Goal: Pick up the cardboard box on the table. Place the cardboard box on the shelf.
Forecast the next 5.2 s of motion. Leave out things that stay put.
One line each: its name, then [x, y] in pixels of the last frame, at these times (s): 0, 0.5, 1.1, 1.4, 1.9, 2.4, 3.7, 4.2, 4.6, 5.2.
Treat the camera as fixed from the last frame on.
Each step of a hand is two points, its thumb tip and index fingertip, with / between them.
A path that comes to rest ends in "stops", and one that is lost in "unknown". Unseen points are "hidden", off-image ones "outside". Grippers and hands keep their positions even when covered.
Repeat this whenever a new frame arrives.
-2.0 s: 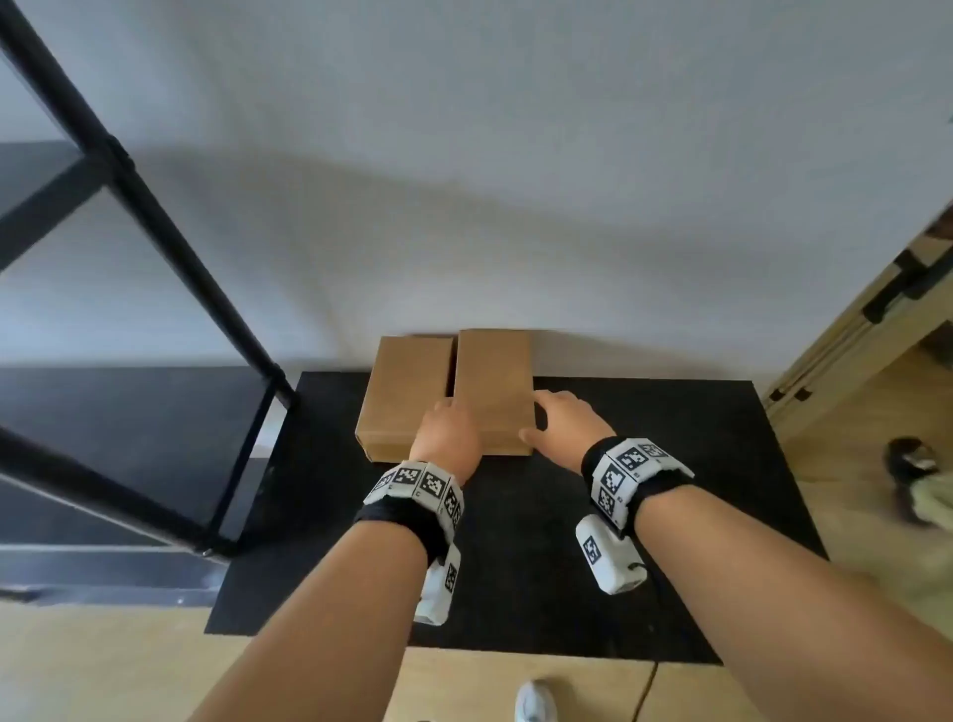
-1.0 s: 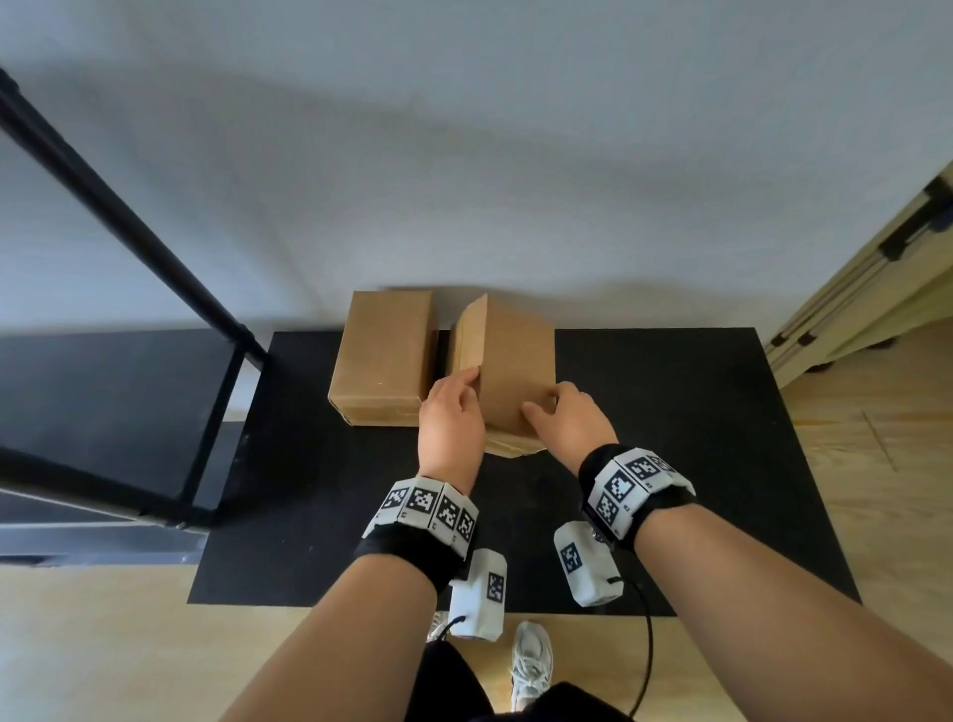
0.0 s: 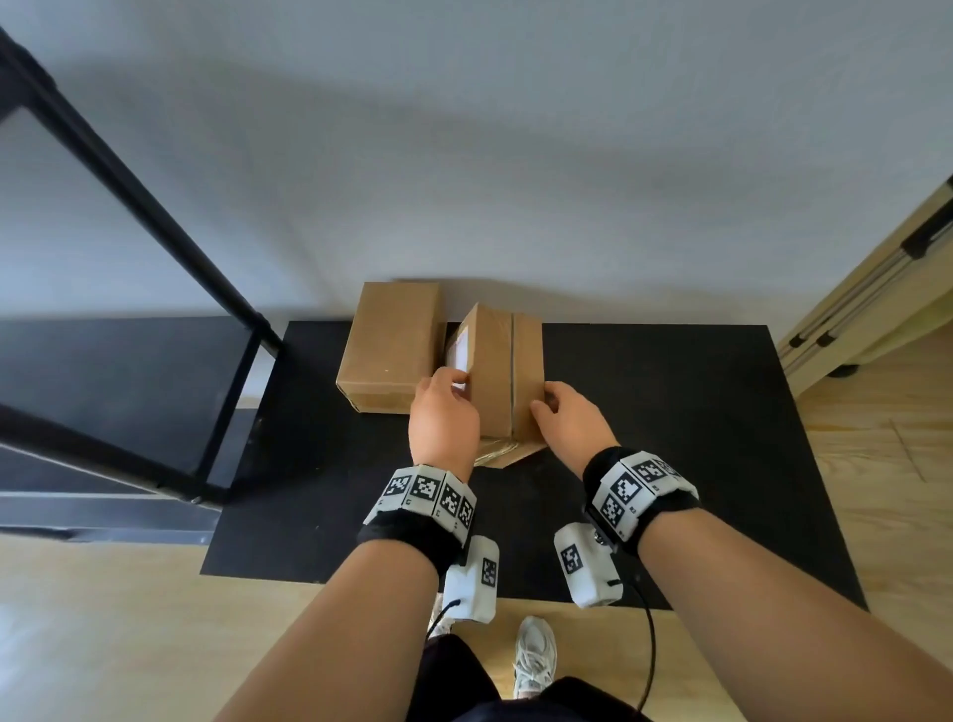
brown cardboard box with shipping label: [497, 383] [542, 396] [529, 440] [529, 434] [522, 419] [526, 370] [555, 129] [542, 147] [522, 182] [347, 263]
left hand: [450, 386]/[458, 372] [511, 417]/[489, 401] [503, 404]/[503, 352] [496, 397]/[482, 382] [496, 416]/[474, 429] [477, 372]/[472, 378] [451, 199]/[440, 144] [439, 166]/[444, 166] [416, 165]/[430, 196] [229, 266]/[262, 278]
right hand: [533, 400]/[542, 385] [570, 397]/[581, 386] [564, 413]/[534, 375] [564, 394]/[570, 357] [551, 412]/[568, 400] [563, 367]/[556, 363] [661, 158]/[645, 115] [653, 148]/[635, 149] [626, 153]/[607, 177] [428, 233]/[429, 246]

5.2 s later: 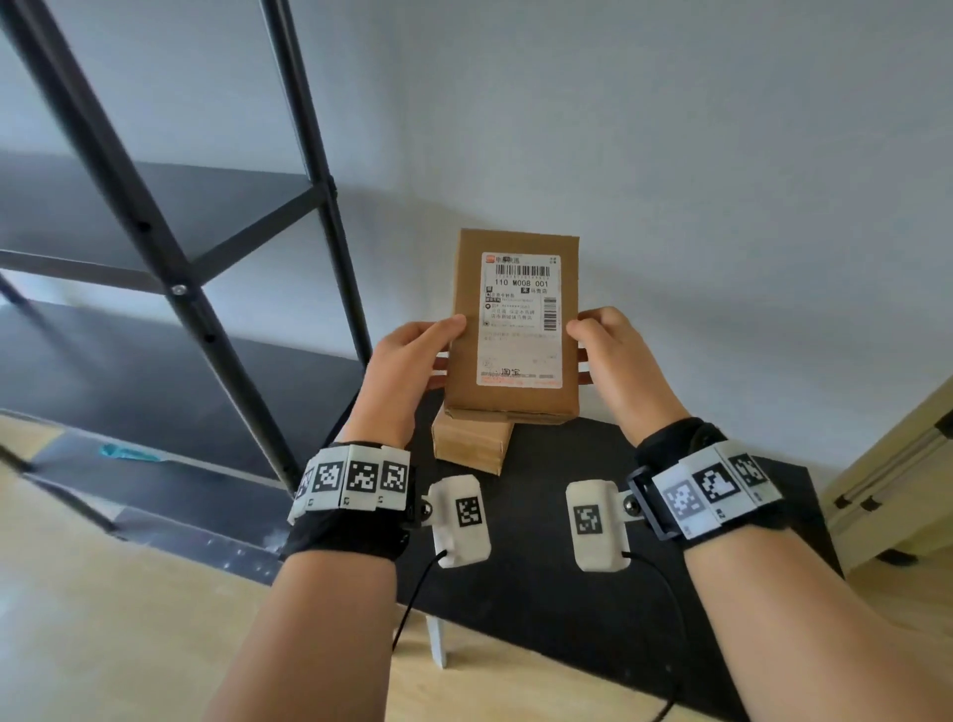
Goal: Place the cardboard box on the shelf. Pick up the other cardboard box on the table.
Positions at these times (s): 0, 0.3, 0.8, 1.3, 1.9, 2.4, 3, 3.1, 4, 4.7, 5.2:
brown cardboard box with shipping label: [515, 326] [383, 372] outside outside outside outside outside outside outside outside hidden
left hand: [457, 312]/[461, 325] [311, 372]/[323, 378] outside outside outside outside outside outside outside outside outside
right hand: [572, 318]/[566, 327] [438, 365]/[438, 367] [14, 517]/[27, 511] outside outside outside outside outside outside outside outside

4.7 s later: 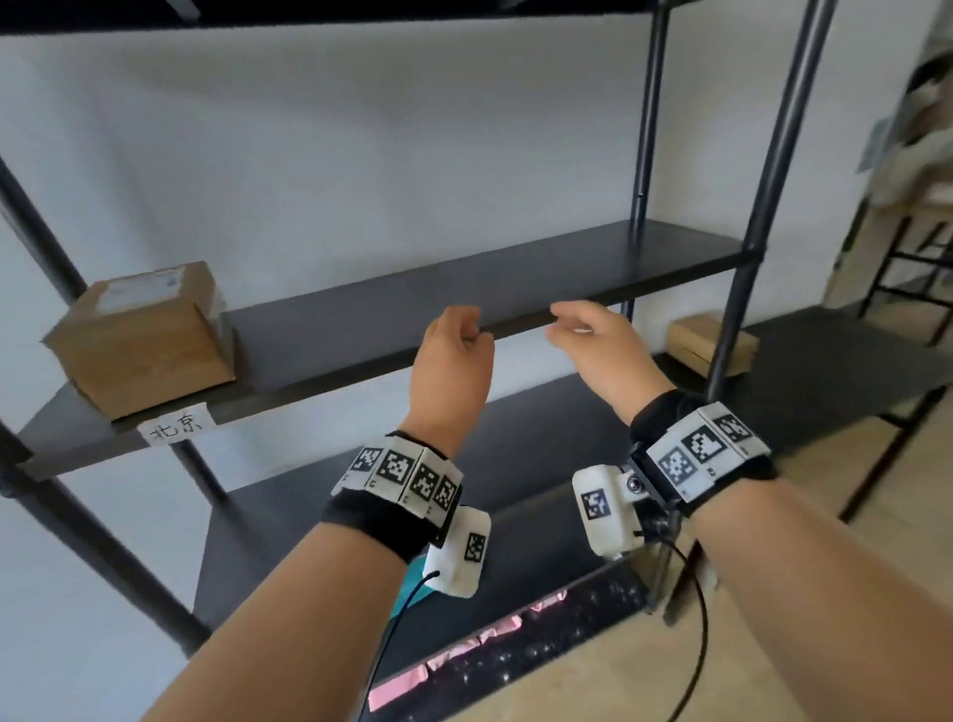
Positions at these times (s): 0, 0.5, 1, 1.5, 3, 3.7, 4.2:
brown cardboard box with shipping label: [710, 345] [710, 345] [710, 345] [710, 345] [714, 349] [731, 353] [733, 354]
left hand: [480, 333]/[479, 309] [766, 365]/[760, 341] [835, 357]/[819, 339] [788, 327]/[771, 319] [732, 335]/[731, 333] [746, 343]/[728, 345] [754, 341]/[738, 336]
right hand: [549, 324]/[548, 304] [852, 354]/[838, 339] [912, 354]/[900, 345] [843, 325]/[835, 319] [752, 338]/[744, 341] [767, 337]/[752, 331] [775, 336]/[762, 337]

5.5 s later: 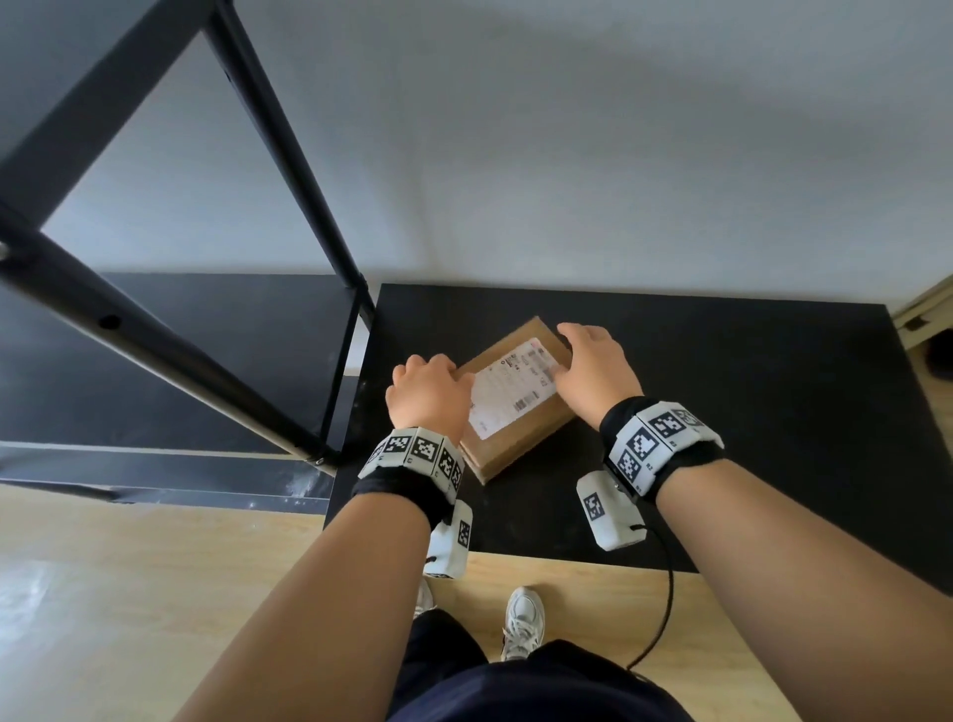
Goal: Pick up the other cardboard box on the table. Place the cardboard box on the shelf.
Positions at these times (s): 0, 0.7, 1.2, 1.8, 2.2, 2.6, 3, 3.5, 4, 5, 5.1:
brown cardboard box with shipping label: [511, 397] [509, 375] [545, 228] [596, 69] [593, 56] [574, 81] [548, 141] [422, 296] [228, 589] outside outside
left hand: [466, 369]/[450, 365] [472, 383]/[477, 377] [488, 252]/[475, 230] [496, 140]/[483, 80] [490, 133]/[475, 64] [484, 101]/[466, 73] [472, 161]/[444, 133] [357, 329]/[332, 289] [116, 670]/[122, 568] outside outside
right hand: [556, 366]/[559, 327] [534, 381]/[539, 389] [596, 236]/[583, 246] [671, 116]/[668, 85] [666, 118]/[665, 78] [665, 107]/[643, 118] [625, 153]/[588, 174] [473, 286]/[468, 292] [269, 604]/[291, 569] outside outside

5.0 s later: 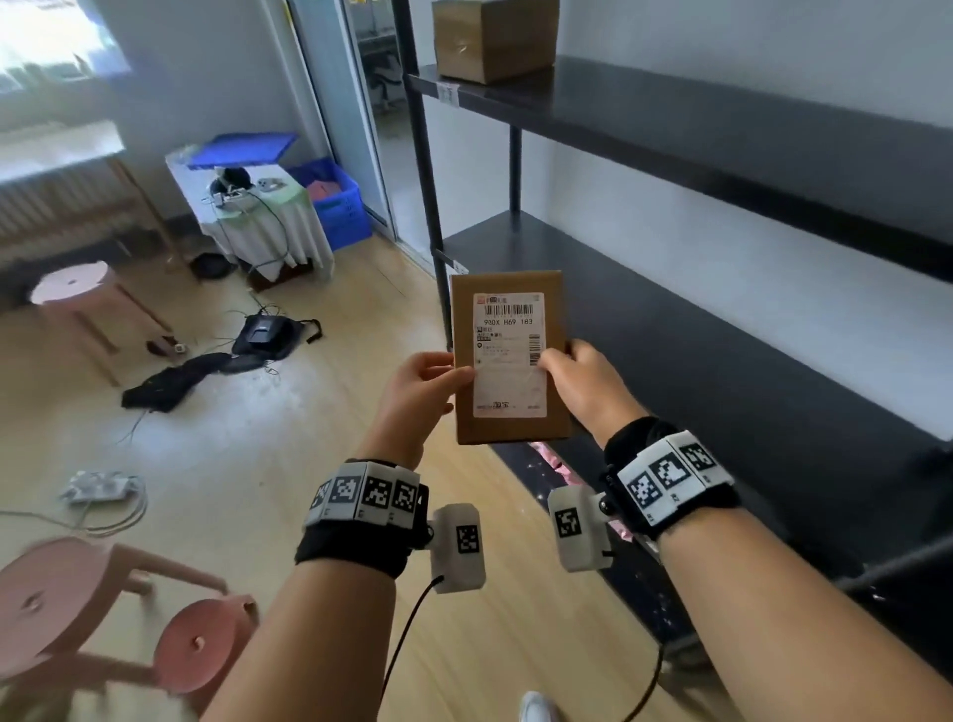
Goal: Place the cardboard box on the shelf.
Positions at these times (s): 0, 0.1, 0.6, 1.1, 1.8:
brown cardboard box with shipping label: [511, 356] [485, 335] [406, 269] [414, 236] [487, 215]
left hand: [471, 370]/[459, 362] [450, 348]/[435, 346] [380, 289]/[377, 276] [399, 234]/[401, 244] [471, 213]/[469, 213]
right hand: [546, 350]/[536, 358] [517, 326]/[509, 331] [422, 265]/[440, 268] [425, 230]/[437, 241] [485, 215]/[505, 227]

